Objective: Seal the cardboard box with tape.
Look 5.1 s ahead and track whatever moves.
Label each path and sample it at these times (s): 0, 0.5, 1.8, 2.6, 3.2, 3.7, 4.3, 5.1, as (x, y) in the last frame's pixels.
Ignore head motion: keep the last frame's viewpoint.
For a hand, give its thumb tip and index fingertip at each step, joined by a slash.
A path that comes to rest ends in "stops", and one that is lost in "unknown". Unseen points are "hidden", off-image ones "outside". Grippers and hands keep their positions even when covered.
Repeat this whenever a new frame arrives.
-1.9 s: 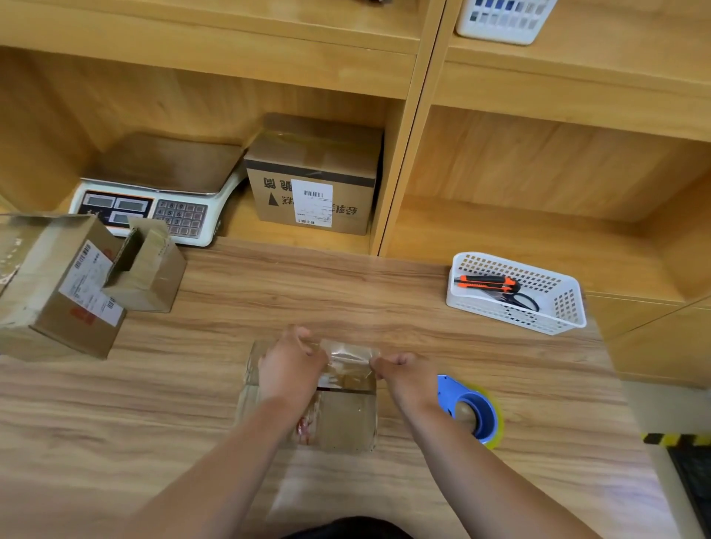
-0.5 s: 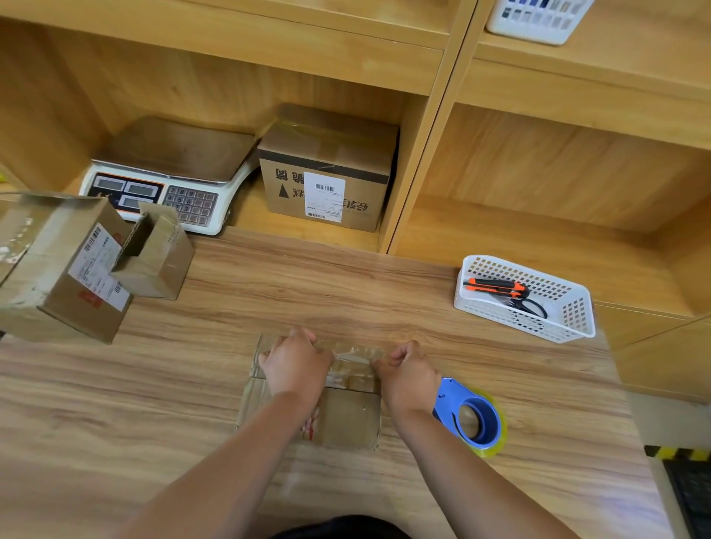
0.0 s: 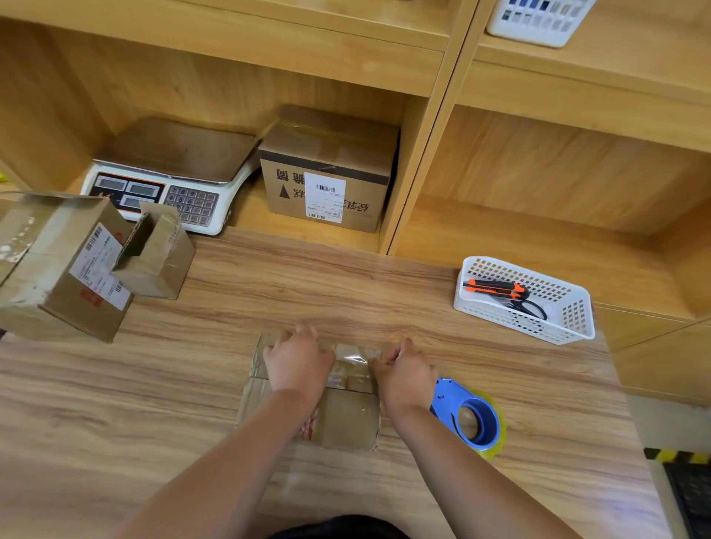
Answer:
small cardboard box with red mark: (314, 391) (312, 391) (312, 392) (317, 400) (319, 402) (320, 403) (322, 410) (322, 417)
left hand: (329, 343)/(314, 332) (356, 388)/(353, 335) (335, 373)/(339, 326) (315, 397)/(320, 375) (320, 398)/(322, 372) (308, 417)/(318, 385) (310, 429)/(318, 393) (350, 395)/(341, 355)
right hand: (377, 357)/(388, 359) (373, 359)/(382, 367) (360, 370)/(380, 339) (361, 361)/(360, 363) (357, 369)/(354, 372) (364, 369)/(359, 374) (373, 375)/(363, 371) (390, 401)/(377, 386)

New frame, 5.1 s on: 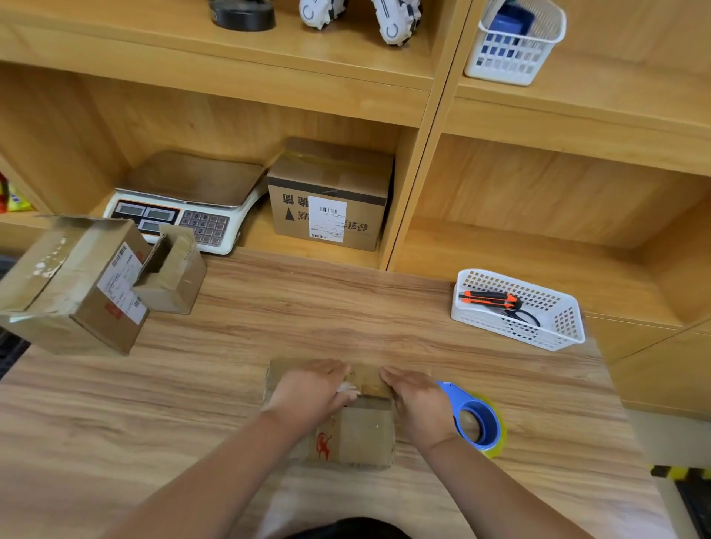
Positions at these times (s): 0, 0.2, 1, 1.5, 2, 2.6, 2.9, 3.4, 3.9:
small cardboard box with red mark: (331, 412) (330, 412) (330, 416) (330, 417) (331, 421) (324, 426) stops
blue tape dispenser: (471, 417) (471, 417) (458, 414) (439, 377) (397, 407) (400, 409) (398, 408) (376, 403) (384, 409)
left hand: (356, 393)/(347, 357) (336, 400)/(311, 374) (297, 391)/(288, 353) (291, 391)/(290, 357) (275, 397)/(287, 357) (356, 403)/(360, 410) (347, 405)/(351, 404) (312, 385)/(309, 393) (249, 378)/(243, 390)
right hand: (393, 399)/(381, 385) (386, 432)/(369, 400) (451, 430)/(462, 423) (464, 392)/(463, 393) (408, 380)/(418, 398) (419, 386)/(423, 401) (417, 386)/(421, 402) (381, 361)/(398, 402) (374, 376)/(401, 413)

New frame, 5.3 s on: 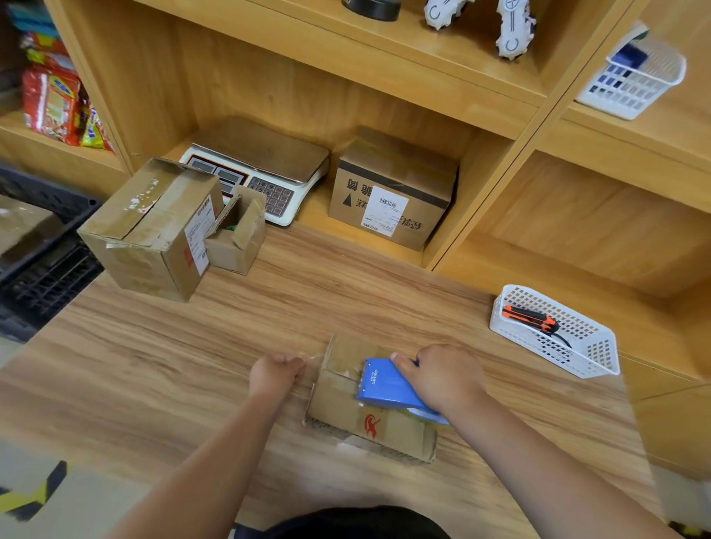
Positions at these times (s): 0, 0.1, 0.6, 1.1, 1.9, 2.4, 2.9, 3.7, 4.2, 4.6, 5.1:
small cardboard box with red mark: (372, 400) (372, 400) (372, 401) (374, 401) (375, 405) (379, 401) (383, 401) (378, 398) (378, 396) (401, 388) (401, 394)
blue tape dispenser: (398, 389) (397, 389) (396, 388) (400, 389) (412, 382) (481, 409) (493, 425) (481, 426) (477, 426) (502, 398) (456, 359)
left hand: (302, 360)/(302, 375) (305, 361)/(307, 377) (306, 369)/(310, 365) (361, 360)/(331, 325) (345, 427)/(364, 333) (342, 429)/(367, 336) (344, 430)/(368, 340) (423, 462)/(438, 366) (428, 465)/(452, 372) (449, 441)/(467, 336) (427, 411)/(416, 296)
right hand: (394, 348)/(424, 377) (394, 347)/(423, 376) (395, 349)/(424, 380) (398, 349)/(424, 377) (424, 415)/(429, 368) (497, 435)/(492, 405) (508, 451)/(501, 420) (501, 452)/(492, 421) (498, 454)/(488, 418) (512, 426)/(516, 397) (475, 383)/(475, 348)

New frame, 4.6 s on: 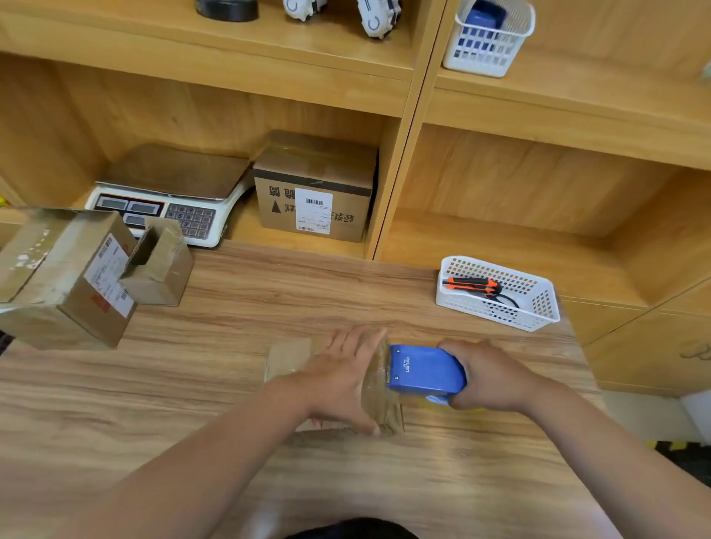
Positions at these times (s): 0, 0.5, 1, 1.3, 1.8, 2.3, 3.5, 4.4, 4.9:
small cardboard box with red mark: (333, 387) (315, 397) (284, 387) (286, 382) (295, 381) (301, 381) (284, 383) (235, 392) (243, 402)
blue tape dispenser: (428, 373) (359, 349) (299, 343) (335, 337) (419, 347) (411, 362) (393, 354) (312, 359) (245, 368)
left hand: (380, 430)/(384, 320) (335, 409)/(316, 294) (270, 399)/(264, 304) (272, 393)/(267, 305) (281, 398)/(280, 311) (285, 395)/(283, 311) (325, 382)/(328, 330) (254, 389)/(263, 331) (199, 401)/(219, 335)
right hand: (440, 399)/(441, 369) (379, 369)/(377, 333) (317, 363)/(316, 328) (346, 363)/(351, 327) (434, 378)/(433, 343) (416, 393)/(417, 355) (403, 383)/(401, 345) (318, 390)/(320, 352) (261, 384)/(264, 355)

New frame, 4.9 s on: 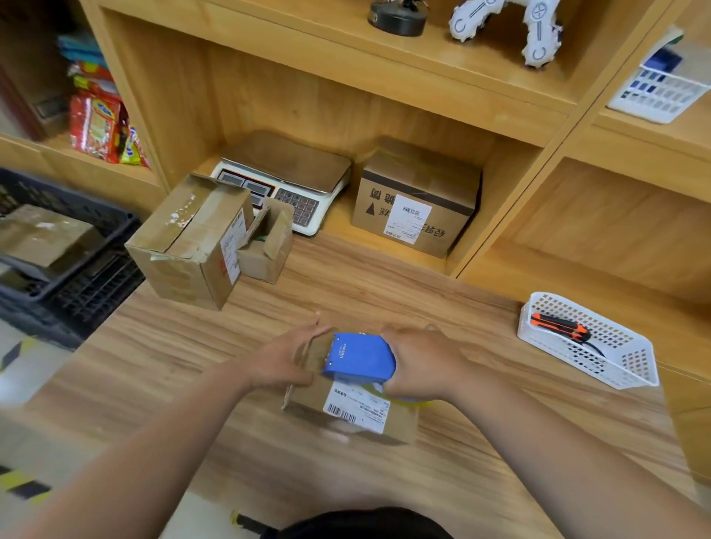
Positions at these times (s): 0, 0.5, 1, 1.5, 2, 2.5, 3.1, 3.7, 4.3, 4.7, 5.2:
small cardboard box with red mark: (350, 391) (364, 402) (370, 393) (379, 393) (377, 394) (386, 393) (379, 392) (394, 387) (372, 393) (363, 388) (371, 384)
blue tape dispenser: (364, 360) (370, 368) (440, 386) (526, 409) (506, 417) (473, 415) (476, 412) (494, 390) (432, 363) (429, 362) (525, 392)
left hand: (312, 380)/(334, 323) (323, 384)/(334, 328) (326, 386)/(341, 334) (333, 388)/(344, 336) (329, 389)/(344, 339) (382, 360)/(353, 325) (359, 350)/(324, 323) (358, 361)/(345, 357) (386, 399)/(399, 310) (369, 388)/(385, 311) (372, 387)/(388, 316)
right hand: (378, 379)/(382, 352) (378, 384)/(363, 326) (442, 406)/(427, 346) (526, 428)/(514, 368) (508, 430)/(492, 377) (485, 424)/(462, 377) (486, 428)/(470, 374) (496, 408)/(473, 342) (432, 376)/(414, 308) (431, 382)/(414, 310) (536, 422)/(503, 348)

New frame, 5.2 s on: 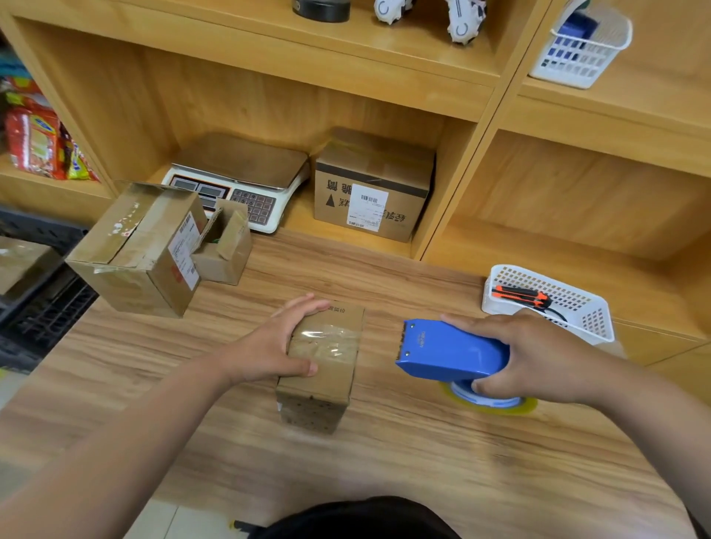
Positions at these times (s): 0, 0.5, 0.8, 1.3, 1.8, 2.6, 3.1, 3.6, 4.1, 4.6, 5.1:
small cardboard box with red mark: (320, 369) (323, 369) (324, 369) (316, 363) (359, 393) (374, 414) (380, 405) (381, 407) (384, 404) (378, 405) (391, 416)
blue tape dispenser: (457, 357) (423, 370) (398, 369) (407, 359) (401, 372) (391, 383) (518, 409) (490, 421) (500, 422) (527, 425) (497, 422)
left hand: (321, 372)/(333, 300) (321, 373)/(335, 300) (351, 363)/(343, 296) (347, 355)/(310, 292) (337, 387)/(319, 330) (342, 414)/(346, 341) (347, 420)/(352, 347) (347, 418)/(357, 345) (450, 408)/(453, 370) (445, 419)/(441, 390) (460, 407)/(451, 396)
right hand: (468, 384)/(435, 318) (430, 385)/(408, 327) (404, 384)/(389, 328) (410, 378)/(398, 315) (409, 388)/(392, 323) (399, 394)/(378, 340) (516, 428)/(500, 367) (500, 431)/(473, 377) (507, 435)/(482, 380) (533, 442)/(515, 385) (513, 428)/(482, 379)

